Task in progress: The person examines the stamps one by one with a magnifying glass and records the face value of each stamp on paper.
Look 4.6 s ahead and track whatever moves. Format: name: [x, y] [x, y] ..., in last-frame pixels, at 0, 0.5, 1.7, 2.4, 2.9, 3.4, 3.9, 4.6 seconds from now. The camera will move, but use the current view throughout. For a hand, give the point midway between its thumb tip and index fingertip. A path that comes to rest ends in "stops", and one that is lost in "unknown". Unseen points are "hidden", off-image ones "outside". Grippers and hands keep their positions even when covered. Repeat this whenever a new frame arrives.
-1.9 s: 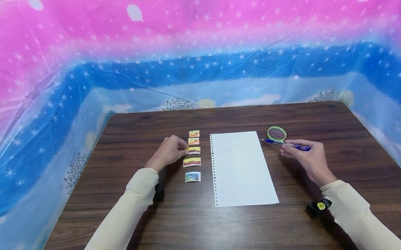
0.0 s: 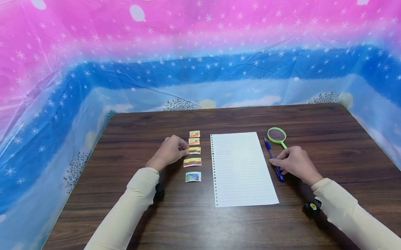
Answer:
green magnifying glass: [280, 138] [280, 138] [280, 139] [267, 135] [243, 137] [221, 142] [207, 147] [202, 150]
right hand: [265, 161] [270, 154] [281, 153] [270, 148] [248, 148] [228, 153] [215, 158] [210, 160]

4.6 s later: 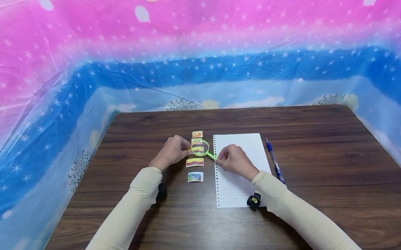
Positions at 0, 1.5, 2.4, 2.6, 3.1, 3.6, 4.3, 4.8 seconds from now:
green magnifying glass: [204, 151] [233, 137] [271, 136] [276, 137] [283, 139] stops
right hand: [213, 161] [239, 149] [273, 148] [278, 150] [284, 151] [285, 153] [284, 152] [278, 151]

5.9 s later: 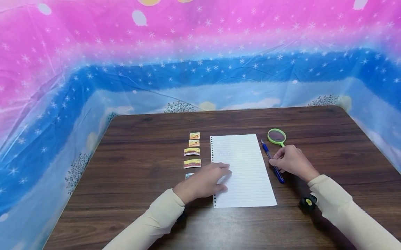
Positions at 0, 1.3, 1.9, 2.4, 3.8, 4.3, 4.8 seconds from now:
blue ballpoint pen: [273, 161] [273, 147] [272, 145] [275, 142] [266, 140] [258, 142] [256, 143]
right hand: [264, 161] [266, 147] [267, 144] [267, 139] [246, 144] [237, 147] [236, 149]

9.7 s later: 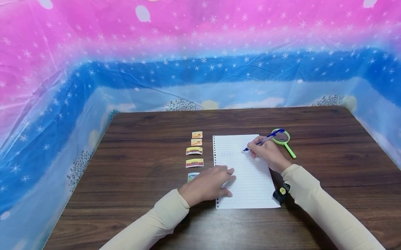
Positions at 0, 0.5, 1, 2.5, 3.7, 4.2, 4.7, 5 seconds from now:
blue ballpoint pen: [263, 141] [262, 142] [262, 141] [283, 145] [291, 151] [296, 153] [293, 159] [288, 165]
left hand: [228, 184] [228, 184] [228, 184] [194, 136] [191, 141] stops
right hand: [243, 146] [243, 146] [242, 146] [263, 144] [280, 149] [286, 151] [285, 158] [280, 164]

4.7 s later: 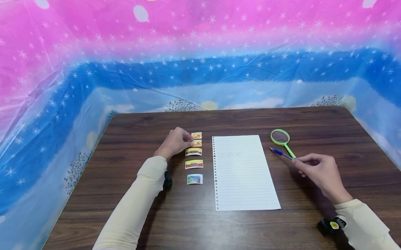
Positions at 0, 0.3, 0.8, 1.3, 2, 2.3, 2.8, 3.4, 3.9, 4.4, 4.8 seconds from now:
blue ballpoint pen: [293, 160] [287, 165] [284, 168] [282, 170] stops
green magnifying glass: [283, 141] [283, 141] [283, 141] [283, 141] [283, 141] [283, 141] [283, 140] [283, 141] [283, 141] [279, 140] [274, 136]
right hand: [285, 159] [280, 165] [276, 170] [274, 172] [283, 156] [286, 154] [284, 155] [283, 155] [284, 155] [283, 153] [278, 148]

